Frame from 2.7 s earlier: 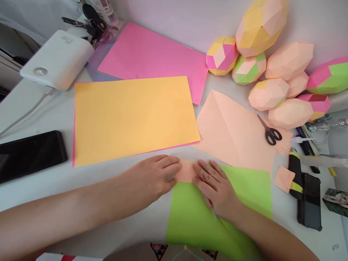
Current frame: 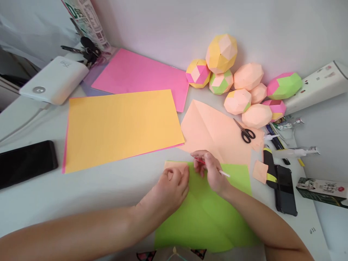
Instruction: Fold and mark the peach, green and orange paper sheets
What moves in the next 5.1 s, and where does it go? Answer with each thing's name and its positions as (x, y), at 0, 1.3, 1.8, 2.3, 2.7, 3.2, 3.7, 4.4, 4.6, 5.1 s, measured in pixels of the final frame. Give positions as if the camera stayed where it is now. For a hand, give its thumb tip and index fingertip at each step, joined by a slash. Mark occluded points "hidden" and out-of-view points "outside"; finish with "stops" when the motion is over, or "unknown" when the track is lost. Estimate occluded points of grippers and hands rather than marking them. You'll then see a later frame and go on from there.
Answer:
small peach paper square: (176, 170) (176, 169) (176, 169) (176, 170) (176, 170) (176, 170) (176, 168) (178, 177) (177, 181) (197, 173)
red and white pen: (213, 168) (207, 170) (207, 169) (207, 170) (207, 170) (207, 170) (211, 165) (214, 168) (213, 171) (232, 177)
left hand: (177, 190)/(183, 181) (177, 192)/(182, 182) (177, 193)/(183, 181) (177, 193)/(182, 181) (177, 192)/(182, 181) (177, 193)/(183, 182) (179, 196)/(186, 180) (179, 220)/(194, 194) (175, 222)/(193, 194) (202, 210)/(209, 183)
right hand: (206, 154)/(191, 158) (192, 163)/(197, 168) (193, 162)/(197, 168) (192, 163)/(197, 168) (192, 163)/(197, 168) (192, 162)/(197, 168) (195, 158)/(201, 163) (200, 156)/(203, 162) (198, 159)/(202, 164) (224, 166)/(214, 164)

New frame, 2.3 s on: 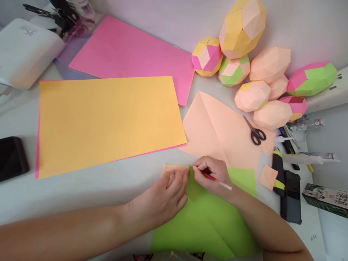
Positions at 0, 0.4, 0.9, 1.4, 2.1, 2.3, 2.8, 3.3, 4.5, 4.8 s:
small peach paper square: (176, 173) (175, 173) (176, 173) (175, 171) (178, 183) (177, 188) (200, 179) (200, 180) (196, 178) (195, 177)
red and white pen: (213, 178) (212, 178) (212, 179) (217, 173) (221, 177) (219, 180) (244, 191) (217, 220) (213, 200) (214, 200)
left hand: (176, 199)/(182, 186) (177, 199)/(183, 186) (176, 200)/(183, 187) (179, 203)/(187, 185) (177, 230)/(195, 203) (173, 233)/(195, 203) (203, 220)/(213, 190) (199, 211)/(212, 193) (200, 224)/(194, 183) (201, 226)/(195, 183)
right hand: (196, 169)/(201, 176) (195, 169)/(201, 176) (196, 168)/(201, 176) (199, 163)/(206, 170) (206, 162)/(209, 169) (204, 166)/(207, 172) (237, 179)/(222, 174) (210, 201)/(204, 192) (204, 202)/(197, 191) (205, 203)/(197, 190)

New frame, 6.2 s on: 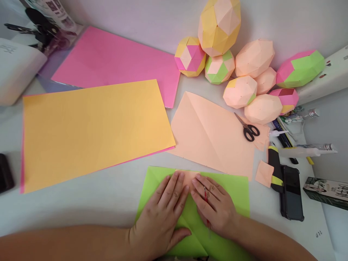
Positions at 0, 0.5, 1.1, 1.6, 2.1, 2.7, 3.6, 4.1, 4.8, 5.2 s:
red and white pen: (207, 205) (207, 204) (206, 202) (207, 200) (206, 200) (229, 210) (223, 187) stops
left hand: (194, 230)/(188, 186) (194, 230)/(188, 186) (194, 230)/(192, 188) (194, 236)/(191, 187) (194, 234)/(191, 187) (192, 228)/(193, 190) (192, 224)/(200, 188) stops
right hand: (198, 205)/(190, 192) (198, 203)/(191, 192) (199, 204)/(191, 193) (199, 203)/(191, 192) (199, 203)/(191, 193) (214, 200)/(201, 191) (207, 175)/(211, 183) stops

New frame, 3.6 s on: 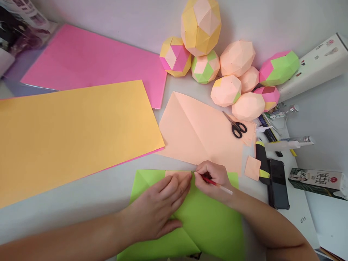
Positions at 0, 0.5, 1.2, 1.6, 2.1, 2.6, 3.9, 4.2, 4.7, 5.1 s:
green paper sheet: (183, 216) (183, 216) (183, 216) (183, 216) (183, 216) (183, 216) (188, 226) stops
small peach paper square: (178, 178) (178, 178) (178, 178) (178, 178) (178, 178) (181, 188) hidden hidden hidden hidden
red and white pen: (213, 183) (213, 183) (213, 184) (213, 183) (213, 183) (219, 171) (237, 178) stops
left hand: (184, 223)/(192, 186) (184, 224)/(191, 186) (184, 224)/(191, 186) (184, 224)/(191, 186) (184, 223)/(191, 185) (185, 222)/(187, 199) (183, 217)/(192, 211) stops
right hand: (197, 173)/(201, 180) (197, 174)/(201, 181) (197, 174)/(201, 180) (197, 173)/(201, 180) (197, 174)/(201, 180) (204, 162)/(207, 167) (226, 178)/(229, 166) (226, 179)/(228, 166) (226, 183)/(228, 171) (225, 182)/(227, 173)

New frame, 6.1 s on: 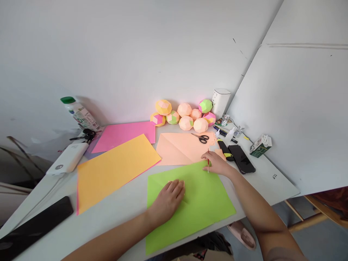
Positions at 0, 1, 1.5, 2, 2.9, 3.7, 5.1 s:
green paper sheet: (187, 199) (187, 200) (188, 176) (188, 170) (183, 166) stops
small peach paper square: hidden hidden (185, 169) (176, 177) (164, 194) stops
red and white pen: (209, 162) (208, 163) (204, 165) (192, 175) (178, 199) (184, 194) (183, 194)
left hand: (179, 195)/(186, 188) (180, 194)/(187, 188) (186, 172)/(189, 170) (174, 181)/(178, 182) (160, 191)/(162, 191) (160, 201)/(160, 193) (159, 199)/(162, 192)
right hand: (204, 169)/(202, 160) (203, 169)/(202, 162) (197, 164)/(195, 159) (189, 171)/(186, 168) (172, 193)/(166, 194) (178, 191)/(173, 193) (175, 192)/(172, 193)

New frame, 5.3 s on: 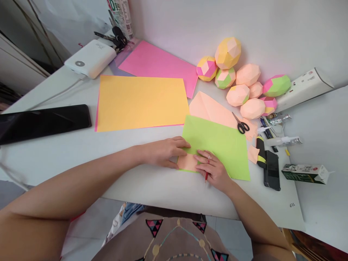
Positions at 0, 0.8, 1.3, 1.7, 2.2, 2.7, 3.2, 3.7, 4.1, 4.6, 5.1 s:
left hand: (179, 166)/(186, 160) (178, 166)/(182, 158) (177, 165)/(183, 158) (177, 164)/(182, 159) (177, 164)/(182, 159) (178, 162)/(181, 160) (175, 163)/(179, 157) stops

